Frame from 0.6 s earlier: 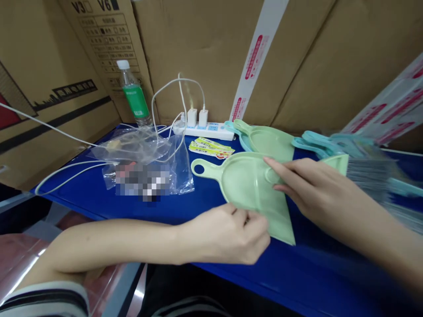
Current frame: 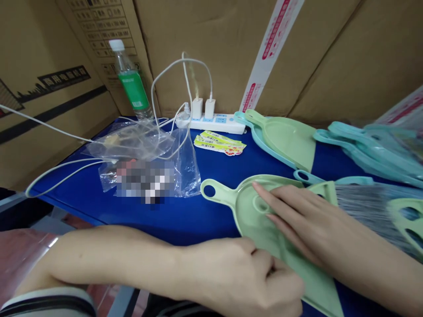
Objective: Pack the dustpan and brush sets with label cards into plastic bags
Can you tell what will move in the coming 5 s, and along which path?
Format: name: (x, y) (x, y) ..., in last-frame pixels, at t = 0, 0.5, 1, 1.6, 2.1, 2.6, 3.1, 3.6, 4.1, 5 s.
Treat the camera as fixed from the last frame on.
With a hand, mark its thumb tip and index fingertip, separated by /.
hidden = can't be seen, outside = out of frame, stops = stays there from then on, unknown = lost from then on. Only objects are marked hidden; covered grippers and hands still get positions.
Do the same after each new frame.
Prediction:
green dustpan: (278, 233) (271, 231) (264, 231) (267, 230) (269, 227) (271, 223) (273, 220) (280, 229) (278, 230) (286, 236)
green hand brush: (327, 207) (297, 221) (278, 222) (279, 213) (276, 200) (278, 201) (282, 207) (283, 216) (281, 218) (280, 226)
left hand: (287, 285)/(269, 277) (295, 292)/(274, 281) (286, 283)/(269, 277) (275, 286)/(257, 278) unknown
right hand: (272, 214)/(241, 191) (249, 209)/(234, 204) (255, 213)/(226, 203) (255, 215)/(226, 201) (250, 213)/(224, 202) (248, 221)/(220, 197) (248, 220)/(223, 198) (244, 221)/(224, 189) (244, 227)/(225, 189) (256, 151)/(242, 153)

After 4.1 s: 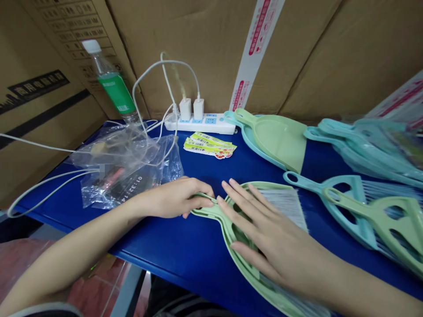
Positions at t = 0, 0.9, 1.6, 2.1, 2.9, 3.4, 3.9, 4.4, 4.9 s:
green dustpan: (263, 242) (270, 250) (275, 249) (276, 248) (279, 249) (275, 245) (258, 213) (269, 216) (277, 196)
green hand brush: (266, 229) (264, 240) (267, 241) (265, 237) (267, 239) (260, 233) (247, 206) (255, 207) (264, 187)
yellow-green label card: (212, 144) (212, 144) (257, 157) (295, 246) (290, 242) (286, 239) (268, 208) (283, 210) (294, 193)
clear plastic bag: (142, 172) (142, 172) (142, 172) (142, 172) (142, 172) (142, 172) (142, 172) (142, 172) (145, 180)
left hand: (215, 202)/(204, 212) (222, 210)/(218, 215) (218, 209)/(221, 209) (222, 210)/(221, 209) (226, 211)/(222, 207) (219, 202)/(228, 194) (207, 182)/(217, 174) (207, 182)/(211, 179) (149, 167)/(150, 165)
right hand: (231, 237)/(213, 199) (243, 157)/(231, 158) (281, 165)/(281, 180) (342, 283)/(293, 246) (296, 244)/(272, 192) (291, 188)/(272, 186) (303, 179)/(290, 148) (287, 194)/(262, 162) (294, 178)/(276, 155)

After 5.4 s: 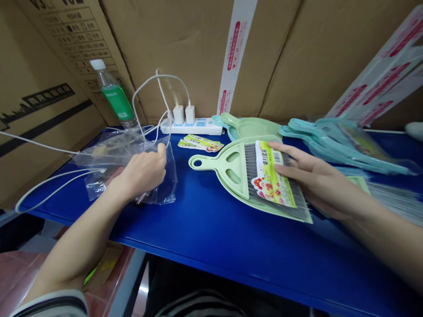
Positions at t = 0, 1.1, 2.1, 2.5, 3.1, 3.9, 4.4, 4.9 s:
green dustpan: (258, 178) (254, 187) (246, 184) (253, 184) (252, 192) (240, 198) (246, 191) (242, 197)
green hand brush: (247, 173) (243, 181) (238, 180) (243, 179) (240, 188) (229, 194) (236, 188) (235, 193)
yellow-green label card: (272, 175) (269, 183) (262, 183) (269, 182) (267, 189) (252, 196) (260, 190) (261, 200)
clear plastic bag: (147, 174) (170, 183) (184, 186) (187, 190) (189, 207) (197, 198) (206, 194) (212, 196)
left hand: (160, 163)/(160, 158) (183, 168)/(182, 169) (158, 151)/(157, 154) (163, 154)/(166, 147) (178, 156)/(181, 159) (169, 165)/(164, 170) (183, 174)/(179, 166) (183, 175)/(179, 167)
right hand: (267, 160)/(257, 145) (263, 170)/(254, 151) (259, 170)/(250, 151) (262, 164)/(257, 148) (260, 173)/(248, 154) (251, 181)/(241, 160) (255, 175)/(247, 159) (263, 181)/(248, 165)

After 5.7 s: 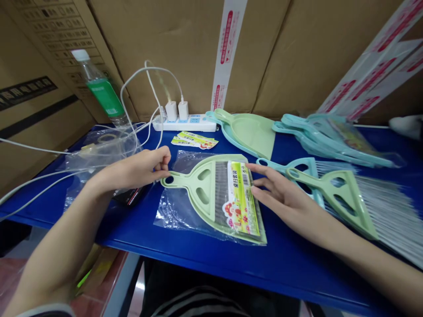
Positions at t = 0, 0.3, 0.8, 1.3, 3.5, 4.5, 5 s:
green dustpan: (223, 195) (221, 196) (219, 196) (212, 196) (222, 207) (220, 209) (216, 191)
green hand brush: (217, 191) (214, 191) (211, 191) (205, 190) (217, 198) (215, 199) (216, 184)
yellow-green label card: (241, 198) (232, 196) (228, 197) (224, 196) (232, 210) (225, 218) (216, 202)
clear plastic bag: (208, 198) (208, 198) (208, 198) (208, 198) (228, 223) (229, 231) (216, 206)
left hand: (167, 173)/(162, 168) (164, 173)/(162, 170) (163, 172)/(161, 169) (157, 173)/(156, 171) (161, 174)/(164, 176) (198, 236)/(202, 232) (182, 189)/(182, 199)
right hand: (250, 185)/(237, 168) (240, 190)/(229, 174) stops

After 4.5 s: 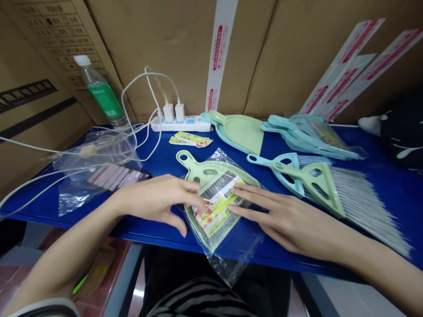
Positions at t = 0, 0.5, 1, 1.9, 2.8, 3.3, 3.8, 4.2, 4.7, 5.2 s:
green dustpan: (215, 198) (211, 183) (209, 178) (210, 177) (212, 177) stops
green hand brush: (211, 189) (211, 177) (208, 172) (209, 170) (211, 170) stops
yellow-green label card: (219, 205) (211, 192) (209, 184) (209, 185) (210, 185) stops
clear plastic bag: (223, 216) (211, 196) (208, 184) (209, 183) (211, 183) (213, 180) stops
left hand: (196, 220)/(200, 217) (181, 182)/(181, 191) (144, 165)/(151, 173) (112, 178)/(121, 183) (179, 226)/(185, 194) (183, 200)/(189, 201) (191, 201)/(187, 207) (190, 195)/(185, 204) (188, 187)/(187, 193) (187, 182)/(187, 188)
right hand: (256, 214)/(226, 209) (237, 233)/(221, 210) (230, 204)/(214, 199) (233, 201)/(214, 198) (232, 202)/(218, 204) (234, 202)/(222, 208) (237, 200)/(231, 210) (236, 197)/(228, 207) (237, 187)/(225, 187) (238, 185)/(226, 188)

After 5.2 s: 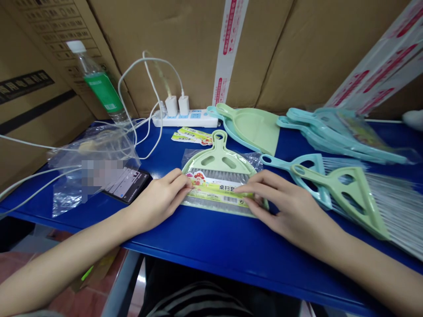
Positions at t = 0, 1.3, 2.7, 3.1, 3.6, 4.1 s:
left hand: (188, 186)/(188, 192) (193, 192)/(214, 189) (160, 196)/(191, 182) (158, 198)/(191, 182) (163, 196)/(190, 183) (158, 196)/(189, 182)
right hand: (249, 193)/(234, 195) (234, 199)/(220, 191) (258, 198)/(238, 197) (258, 199)/(238, 198) (256, 198)/(239, 198) (256, 199)/(244, 202)

